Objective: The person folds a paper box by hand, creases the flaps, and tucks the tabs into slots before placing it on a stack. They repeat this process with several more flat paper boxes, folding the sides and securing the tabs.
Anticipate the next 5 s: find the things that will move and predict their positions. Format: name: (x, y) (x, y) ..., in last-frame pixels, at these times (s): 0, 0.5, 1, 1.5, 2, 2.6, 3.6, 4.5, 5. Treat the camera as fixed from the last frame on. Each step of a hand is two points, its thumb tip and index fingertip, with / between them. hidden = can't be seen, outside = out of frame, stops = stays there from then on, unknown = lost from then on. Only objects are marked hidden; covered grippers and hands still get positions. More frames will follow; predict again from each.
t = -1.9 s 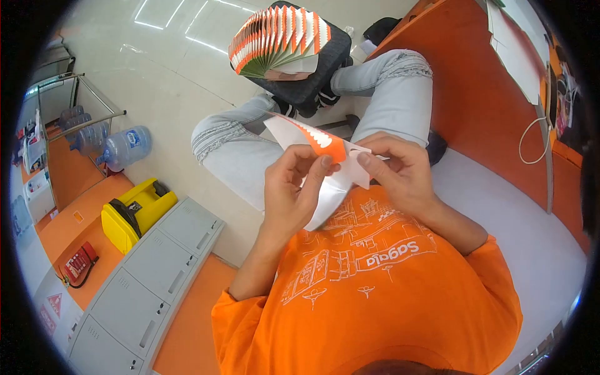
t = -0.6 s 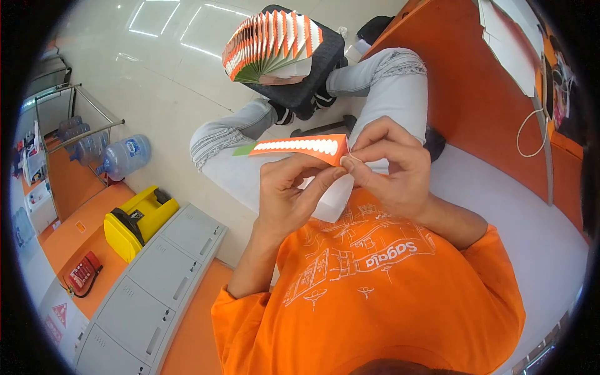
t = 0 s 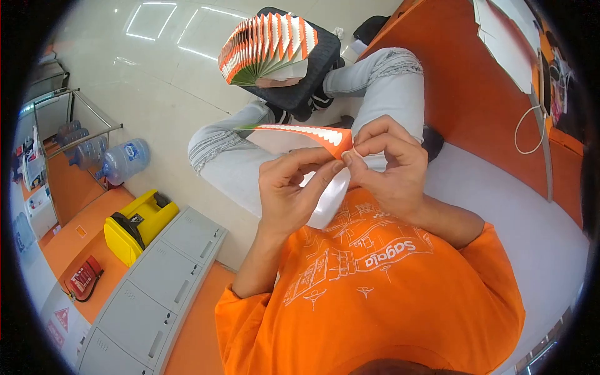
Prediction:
orange, white and green paper box: (317, 155) (316, 157) (306, 153) (298, 148) (295, 144) (315, 149) (345, 183) (350, 123) (360, 128)
left hand: (336, 169)/(335, 156) (341, 170)/(338, 157) (338, 175)/(341, 160) (330, 165)/(332, 151) (335, 165)/(334, 147) (332, 160)/(339, 141) (308, 154)/(305, 148) (328, 145)/(322, 144) (324, 144)/(324, 145)
right hand: (350, 161)/(355, 156) (350, 159)/(353, 153) (357, 169)/(352, 160) (351, 175)/(347, 163) (349, 171)/(346, 160) (346, 173)/(352, 153) (354, 154)/(350, 151) (353, 125)/(346, 128) (362, 134)/(357, 129)

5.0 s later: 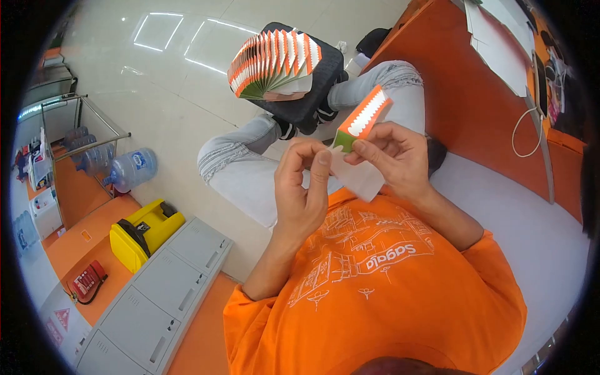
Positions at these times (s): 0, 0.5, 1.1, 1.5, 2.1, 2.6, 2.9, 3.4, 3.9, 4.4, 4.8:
orange, white and green paper box: (361, 139) (362, 129) (378, 130) (371, 127) (361, 134) (356, 149) (353, 162) (363, 147) (350, 149) (335, 174) (330, 176)
left hand: (328, 153)/(328, 155) (336, 163)/(329, 152) (342, 162)/(335, 156) (338, 163)/(334, 158) (331, 174)/(331, 160) (336, 180)/(335, 169) (343, 198)/(334, 182) (334, 173)/(338, 158) (329, 164)/(335, 151) (303, 143)/(297, 132) (296, 144)/(288, 138)
right hand: (363, 143)/(358, 140) (354, 159)/(346, 145) (352, 172)/(346, 145) (353, 174)/(346, 146) (353, 174)/(347, 153) (358, 168)/(349, 152) (352, 181)/(340, 166) (352, 153)/(350, 145) (348, 156)/(350, 151) (339, 167)/(336, 150) (357, 144)/(358, 126)

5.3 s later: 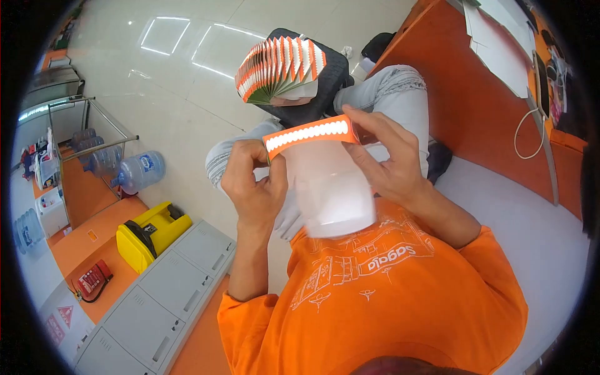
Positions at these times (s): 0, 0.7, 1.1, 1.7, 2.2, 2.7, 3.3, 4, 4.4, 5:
orange, white and green paper box: (326, 176) (334, 200) (326, 195) (359, 178) (386, 76) (324, 51) (311, 55) (304, 81) stops
left hand: (272, 150)/(267, 152) (296, 165)/(293, 139) (287, 159)/(273, 129) (337, 124)/(333, 139) (382, 71)/(374, 72) (232, 72)/(243, 77) (251, 67)/(241, 62) (232, 90)/(228, 84) (212, 115)/(206, 107) (196, 140)/(200, 135)
right hand: (349, 146)/(348, 109) (337, 156)/(343, 140) (346, 148)/(348, 143) (377, 110)/(377, 119) (359, 132)/(370, 77) (312, 90)/(301, 60) (275, 103)/(267, 86) (520, 53)/(514, 50) (527, 51)/(523, 49) (527, 43)/(528, 45)

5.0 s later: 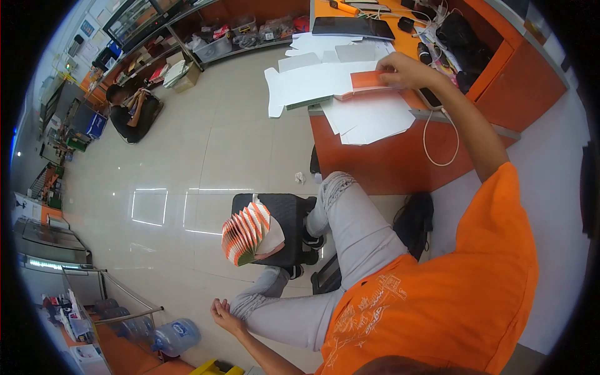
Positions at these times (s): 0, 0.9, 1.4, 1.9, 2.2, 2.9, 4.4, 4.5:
orange, white and green paper box: (326, 79) (242, 206) (241, 246) (309, 228) (328, 203) (298, 251) (295, 248) (287, 248)
left hand: (215, 303)/(217, 299) (178, 297)/(172, 270) (190, 318)/(197, 308) (349, 281)/(339, 269) (243, 289)/(213, 282) (248, 299)/(248, 294) (260, 297)/(263, 288) (262, 295)/(262, 286)
right hand: (380, 79)/(383, 77) (314, 194)/(314, 187) (304, 219)/(311, 214) (338, 255)/(320, 237) (372, 185)/(365, 186) (332, 215)/(330, 218) (318, 222)/(313, 191) (311, 257)/(298, 233)

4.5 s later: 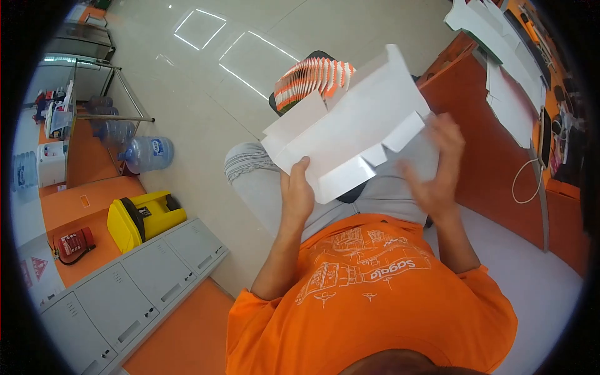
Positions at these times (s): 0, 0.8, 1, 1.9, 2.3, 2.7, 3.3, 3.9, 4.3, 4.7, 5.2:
orange, white and green paper box: (347, 129) (374, 194) (367, 201) (374, 156) (371, 135) (384, 120) (388, 115) (388, 119) (389, 121) (389, 126) (385, 128)
left hand: (304, 156)/(304, 146) (353, 198)/(350, 194) (356, 207)/(354, 205) (349, 186)/(352, 197) (370, 176)/(374, 177) (383, 169)/(385, 175) (402, 191)/(405, 180) (398, 180)/(393, 179) (398, 193)/(398, 187) (396, 202)/(407, 185) (398, 205)/(408, 187)
right hand: (405, 159)/(428, 126) (397, 196)/(394, 184) (386, 195)/(380, 185) (365, 218)/(371, 201) (383, 206)/(396, 185) (399, 206)/(402, 195) (418, 181)/(417, 177) (416, 187)/(412, 184) (410, 187)/(404, 188) (413, 184)/(410, 181) (412, 183)/(408, 178)

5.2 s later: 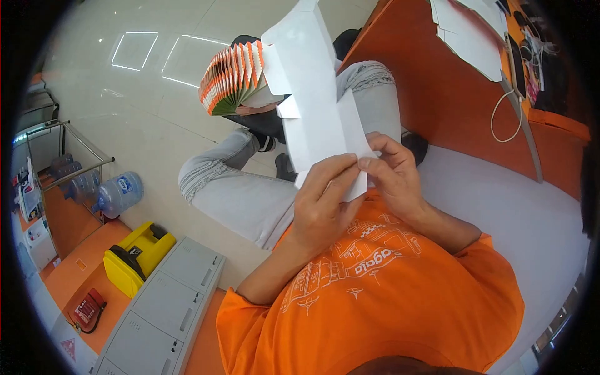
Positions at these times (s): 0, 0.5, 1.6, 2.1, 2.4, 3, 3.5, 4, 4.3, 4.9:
orange, white and green paper box: (314, 103) (345, 119) (346, 133) (353, 132) (362, 165) (362, 180) (364, 195) (378, 185) (361, 164) (339, 128)
left hand: (355, 186)/(359, 166) (386, 169)/(379, 153) (390, 166)/(391, 168) (389, 161)/(384, 166) (346, 127)/(319, 96) (343, 143)/(347, 116) (353, 161)/(366, 136) (354, 167)/(370, 131) (340, 154)/(348, 117) (386, 177)/(378, 173)
right hand: (365, 158)/(358, 154) (397, 176)/(398, 166) (397, 182)/(401, 165) (402, 170)/(409, 155) (407, 159)/(412, 148) (407, 173)/(397, 147) (386, 164)/(379, 156) (396, 139)/(373, 141) (433, 161)/(417, 158) (405, 170)/(395, 161)

